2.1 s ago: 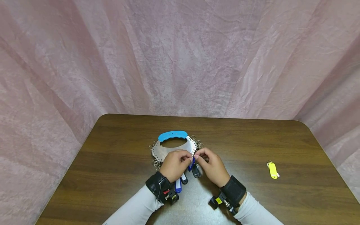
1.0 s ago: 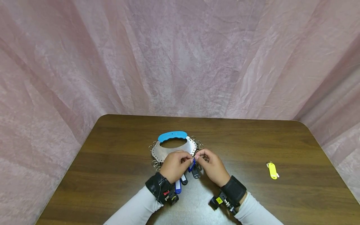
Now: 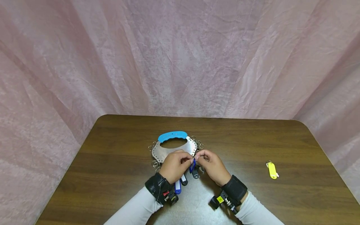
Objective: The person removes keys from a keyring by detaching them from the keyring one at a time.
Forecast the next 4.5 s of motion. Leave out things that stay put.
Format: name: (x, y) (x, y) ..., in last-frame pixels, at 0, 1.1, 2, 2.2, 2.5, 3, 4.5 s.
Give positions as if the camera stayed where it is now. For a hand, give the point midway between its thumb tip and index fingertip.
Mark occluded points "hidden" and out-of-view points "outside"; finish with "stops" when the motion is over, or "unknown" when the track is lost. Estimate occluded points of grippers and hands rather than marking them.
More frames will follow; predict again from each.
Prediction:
key with blue tag: (192, 166) (194, 165) (197, 158) (197, 157) (198, 157) (208, 156) (250, 162)
left hand: (191, 160) (187, 156) (183, 155) stops
right hand: (194, 157) (196, 156) (200, 151) (200, 150) (201, 150) (212, 150) (255, 156)

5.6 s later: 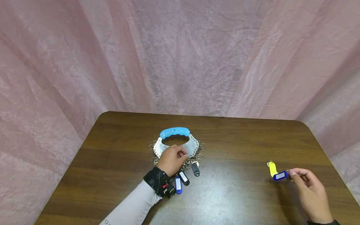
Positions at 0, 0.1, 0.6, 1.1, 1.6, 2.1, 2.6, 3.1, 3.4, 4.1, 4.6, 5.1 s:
right hand: (288, 171) (289, 172) (291, 174) (289, 171) (286, 167) (286, 167) (285, 167) (287, 164) (286, 162) (262, 162) (243, 166) (226, 169)

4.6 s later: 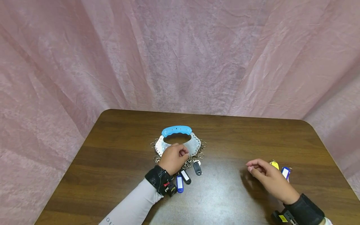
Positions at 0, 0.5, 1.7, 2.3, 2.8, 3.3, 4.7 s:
right hand: (246, 166) (228, 169) (201, 168) (195, 165) (193, 164) (194, 165) (198, 158)

